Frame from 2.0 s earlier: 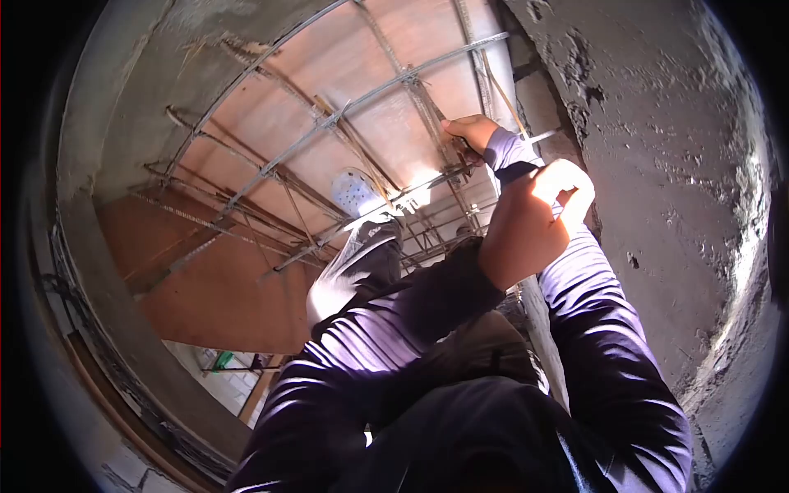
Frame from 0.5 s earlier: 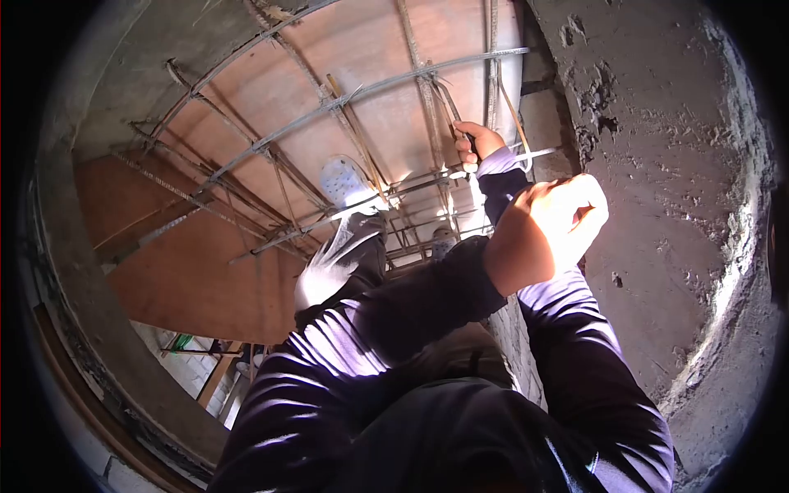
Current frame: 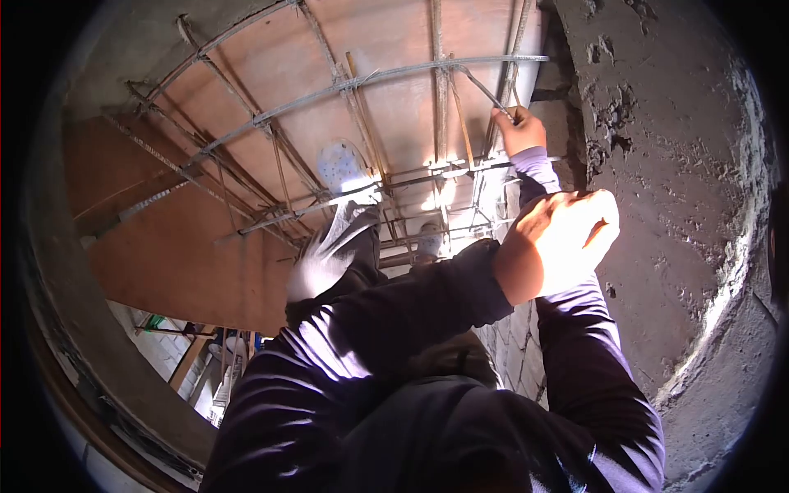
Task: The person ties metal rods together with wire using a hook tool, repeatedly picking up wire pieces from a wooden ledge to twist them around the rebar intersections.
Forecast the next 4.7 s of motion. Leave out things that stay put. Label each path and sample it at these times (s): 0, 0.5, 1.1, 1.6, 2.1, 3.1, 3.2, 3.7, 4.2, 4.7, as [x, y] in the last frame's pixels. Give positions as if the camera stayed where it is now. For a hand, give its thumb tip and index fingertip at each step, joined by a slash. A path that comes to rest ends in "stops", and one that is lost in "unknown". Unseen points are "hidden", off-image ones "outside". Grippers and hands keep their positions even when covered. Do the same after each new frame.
metal tying hook tool: [489, 96] [477, 98] [455, 96] [444, 104] [471, 104] [462, 106] [463, 107] [507, 115] [507, 111] [504, 109]
left hand: [606, 230]/[604, 226] [618, 224]/[611, 221] [630, 209]/[627, 206] [624, 190]/[618, 184] [613, 180]/[610, 175] [595, 171]/[589, 171] [598, 182]/[594, 182] [460, 67]/[436, 51] [478, 79]/[442, 57] [469, 75]/[438, 56]
right hand: [496, 113]/[506, 119] [477, 112]/[484, 114] [443, 129]/[468, 120] [454, 111]/[440, 126] [480, 113]/[481, 136] [468, 115]/[467, 135] [468, 114]/[471, 136] [490, 132]/[500, 138] [499, 126]/[505, 142] [497, 125]/[502, 139]

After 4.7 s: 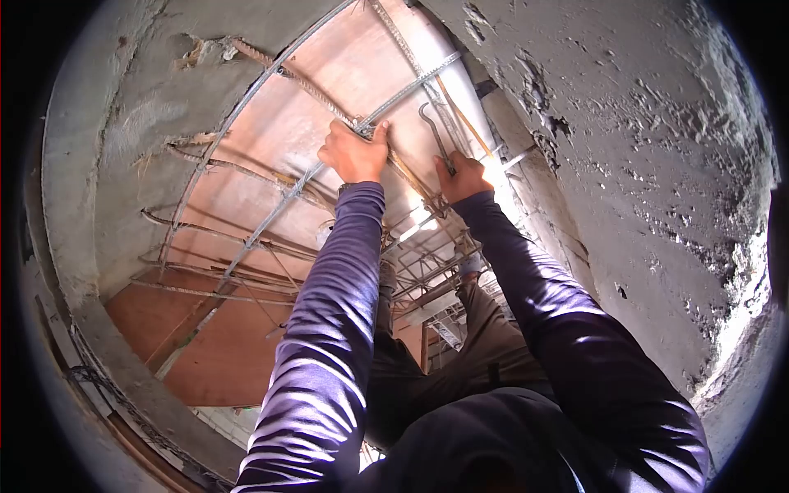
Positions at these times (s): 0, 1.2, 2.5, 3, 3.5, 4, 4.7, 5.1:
metal tying hook tool: [436, 138] hidden [605, 410] hidden [756, 343] [746, 304] [748, 258] [748, 271]
left hand: [383, 127]/[345, 128] outside outside outside outside outside outside outside
right hand: [436, 161]/[451, 169] [541, 314]/[544, 312] [584, 418]/[584, 405] unknown

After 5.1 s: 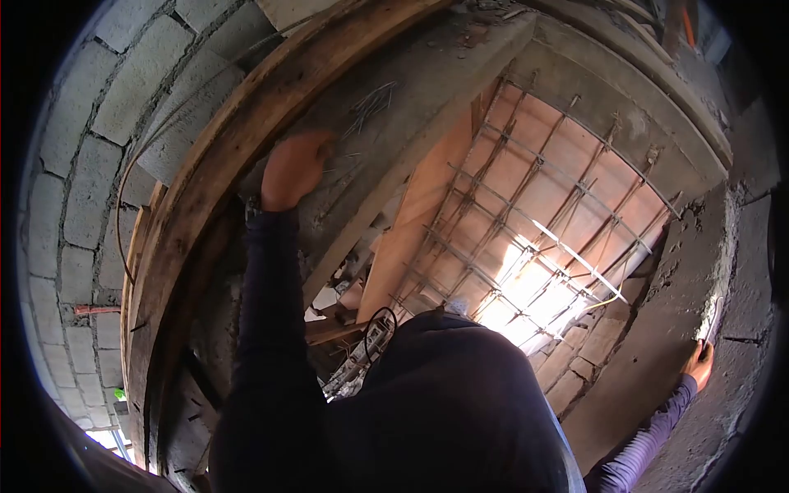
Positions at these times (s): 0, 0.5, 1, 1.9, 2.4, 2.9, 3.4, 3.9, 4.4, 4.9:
metal tying hook tool: [705, 335] [709, 331] [707, 335] [709, 333] [708, 336] [707, 335] [709, 333] [713, 333] [715, 330] [724, 319]
left hand: [327, 152]/[332, 137] [325, 164]/[327, 155] [278, 130]/[278, 112] [319, 42]/[348, 51] [350, 54]/[352, 41] [422, 100]/[398, 69] [377, 98]/[347, 85] [374, 94]/[357, 87] [388, 98]/[372, 83] [384, 78]/[372, 67]
right hand: [702, 341]/[708, 342] [702, 341]/[707, 341] [702, 341]/[707, 342] [702, 343]/[708, 343] [702, 343]/[708, 343] [702, 342]/[708, 342] [700, 341]/[707, 343] [703, 343]/[711, 345] [703, 343]/[708, 348] [707, 317]/[710, 314]

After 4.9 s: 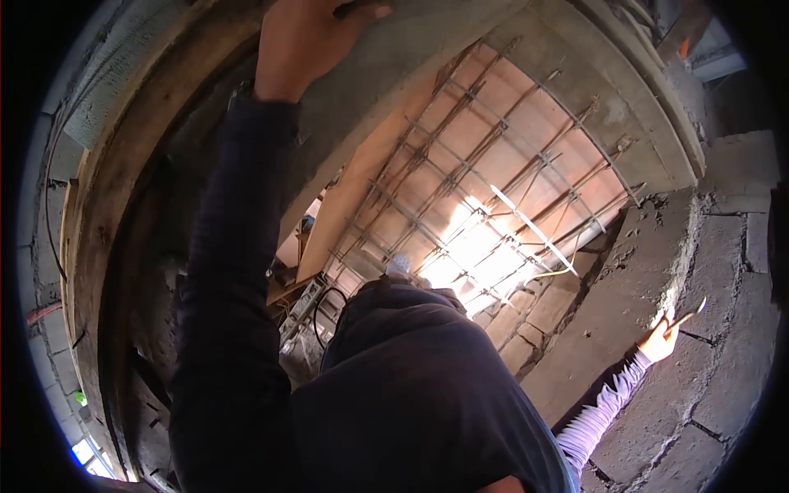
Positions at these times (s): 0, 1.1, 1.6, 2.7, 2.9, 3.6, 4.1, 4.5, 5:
metal tying hook tool: [684, 319] [539, 292] [547, 305] [680, 260] [660, 268] [638, 328] [567, 313] [544, 298] [630, 337]
bundle of tie wires: hidden [484, 333] [480, 338] [636, 283] [613, 288] [602, 326] [487, 288] [463, 300] [445, 219]
left hand: [385, 8]/outside [466, 361]/[449, 348] [460, 381]/[444, 376] [467, 311]/[455, 312] [416, 256]/[393, 242] [288, 89]/[273, 56] [520, 270]/[524, 243] [529, 308]/[536, 298] [506, 219]/[509, 204]
right hand: [669, 314]/[670, 311] [518, 330]/[519, 314] [525, 327]/[527, 315] [669, 265]/[667, 260] [652, 274]/[646, 278] [631, 329]/[625, 333] [551, 345]/[558, 336] [531, 325]/[542, 313] [610, 346]/[606, 344]

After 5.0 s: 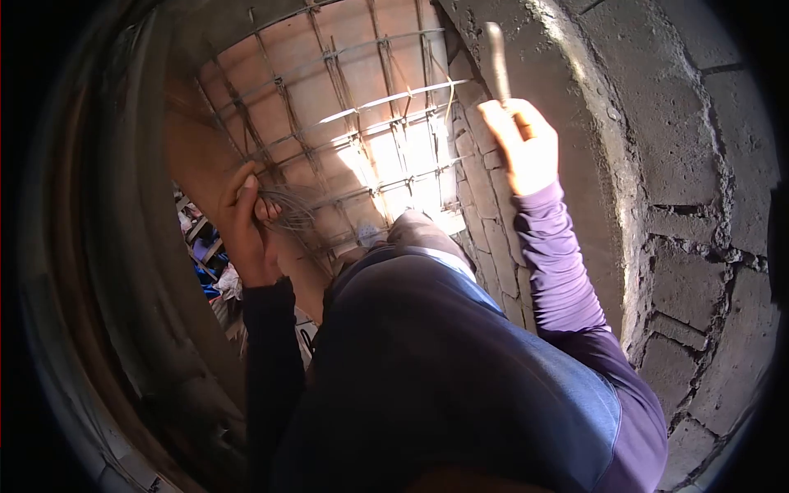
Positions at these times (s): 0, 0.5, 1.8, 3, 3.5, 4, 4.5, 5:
metal tying hook tool: [501, 76] [573, 153] [530, 105] [503, 137] [461, 76] [450, 68] stops
bundle of tie wires: [284, 207] [320, 289] [319, 245] [410, 36] [399, 31] [396, 30] [398, 32] [395, 36]
left hand: [253, 181]/[255, 162] [318, 289]/[324, 285] [322, 240]/[317, 244] [409, 17]/[404, 12] [380, 9]/[380, 3] stops
right hand: [490, 110]/[488, 113] [559, 173]/[566, 189] [526, 130]/[531, 135] [495, 136]/[491, 142] [454, 81]/[458, 85] [443, 78]/[449, 84] stops

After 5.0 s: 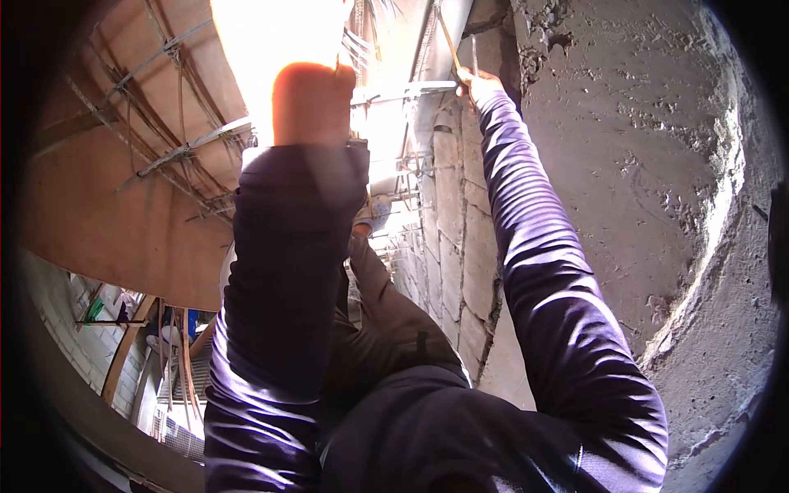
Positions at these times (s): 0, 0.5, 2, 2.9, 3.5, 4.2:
metal tying hook tool: [475, 59] [480, 60] hidden [591, 101] [639, 125] [729, 212]
bundle of tie wires: [357, 31] [383, 29] hidden hidden hidden [551, 117]
left hand: outside outside [583, 43]/[542, 55] [554, 109]/[560, 73] [610, 130]/[607, 120] [533, 85]/[541, 46]
right hand: [456, 71]/[455, 73] [462, 70]/[458, 76] [537, 102]/[531, 89] [554, 103]/[555, 81] [581, 143]/[590, 115] [705, 191]/[683, 173]

